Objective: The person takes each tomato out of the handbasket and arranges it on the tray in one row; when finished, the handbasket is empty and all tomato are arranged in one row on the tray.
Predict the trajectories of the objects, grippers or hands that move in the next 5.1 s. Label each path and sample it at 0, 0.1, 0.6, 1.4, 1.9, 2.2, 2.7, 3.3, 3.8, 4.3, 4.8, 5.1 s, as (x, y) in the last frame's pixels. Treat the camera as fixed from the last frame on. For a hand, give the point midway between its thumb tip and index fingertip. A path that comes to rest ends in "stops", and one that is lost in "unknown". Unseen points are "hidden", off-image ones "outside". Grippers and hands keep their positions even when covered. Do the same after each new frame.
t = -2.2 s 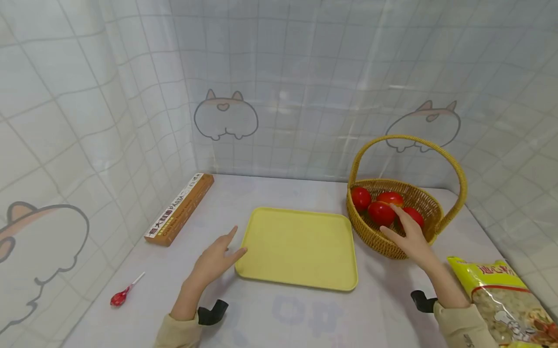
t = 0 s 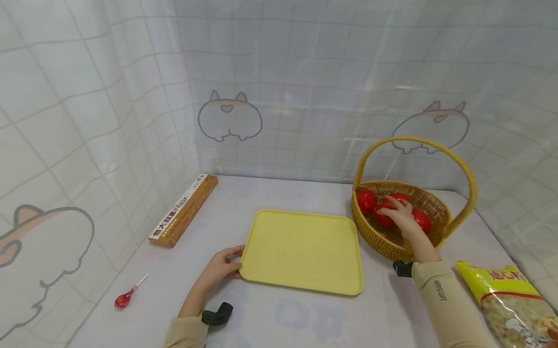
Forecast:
red and yellow tomato: (386, 215) (386, 214) (390, 211) (388, 205) (380, 203) (371, 205) (351, 213) (320, 222) (296, 227) (275, 234) (262, 240) (259, 243)
right hand: (378, 203) (377, 204) (381, 208) (382, 200) (371, 198) (360, 202) (342, 212) (310, 221) (286, 225) (264, 233) (250, 240) (247, 244)

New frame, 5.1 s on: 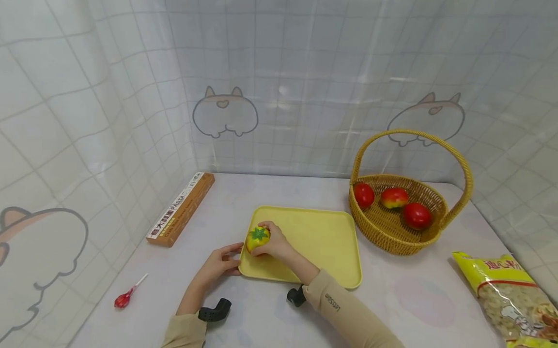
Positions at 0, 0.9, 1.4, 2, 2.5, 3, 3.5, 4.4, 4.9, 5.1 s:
right hand: (246, 241) (252, 231) (274, 217) (297, 209) (311, 204) (328, 199) (349, 195) (383, 182) (392, 170) (394, 166)

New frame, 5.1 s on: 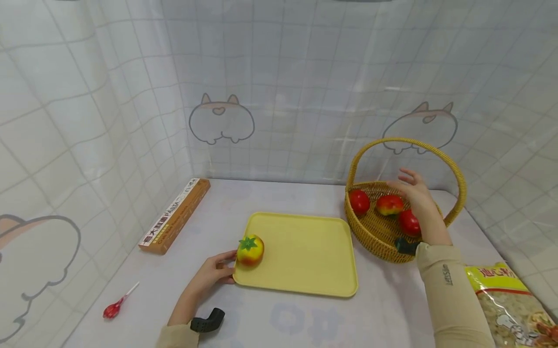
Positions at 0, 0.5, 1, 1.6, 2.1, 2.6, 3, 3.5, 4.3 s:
red and yellow tomato: (390, 205) (390, 205) (390, 205) (390, 205) (389, 207) (385, 209) (386, 201) (389, 191) (381, 184)
right hand: (389, 172) (389, 173) (389, 177) (388, 184) (382, 191) (374, 199) (378, 189) (385, 180) (378, 171)

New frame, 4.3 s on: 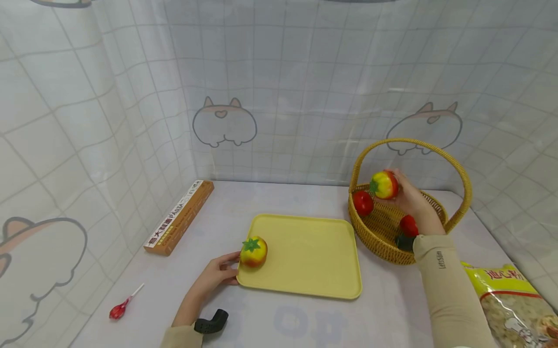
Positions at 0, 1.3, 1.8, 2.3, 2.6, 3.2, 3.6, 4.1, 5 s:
red and yellow tomato: (384, 186) (359, 192) (344, 203) (325, 215) (311, 222) (292, 237) (284, 244) (283, 251) (283, 252)
right hand: (381, 172) (353, 192) (337, 202) (318, 216) (306, 222) (285, 236) (278, 244) (276, 250) (278, 242)

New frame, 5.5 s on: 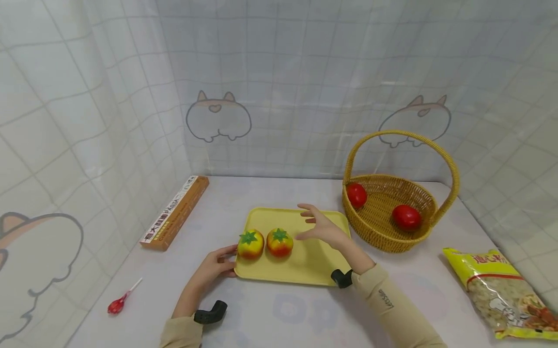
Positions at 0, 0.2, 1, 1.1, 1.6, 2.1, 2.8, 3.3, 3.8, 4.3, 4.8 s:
red and yellow tomato: (356, 195) (356, 195) (356, 195) (356, 195) (356, 195) (356, 195) (356, 195) (354, 196) (362, 192) (369, 185) (365, 182)
right hand: (290, 222) (293, 218) (314, 203) (318, 200) (344, 185) (355, 182) (351, 185) (347, 191) (356, 189) (364, 184) (358, 181)

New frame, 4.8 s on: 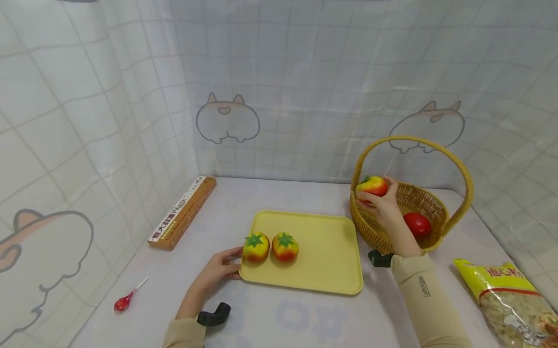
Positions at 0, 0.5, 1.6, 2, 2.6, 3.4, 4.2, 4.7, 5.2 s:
red and yellow tomato: (373, 188) (343, 200) (314, 242) (312, 247) stops
right hand: (367, 185) (339, 199) (311, 242) (309, 247) (309, 247) (330, 229) (356, 213) (373, 205) (390, 204)

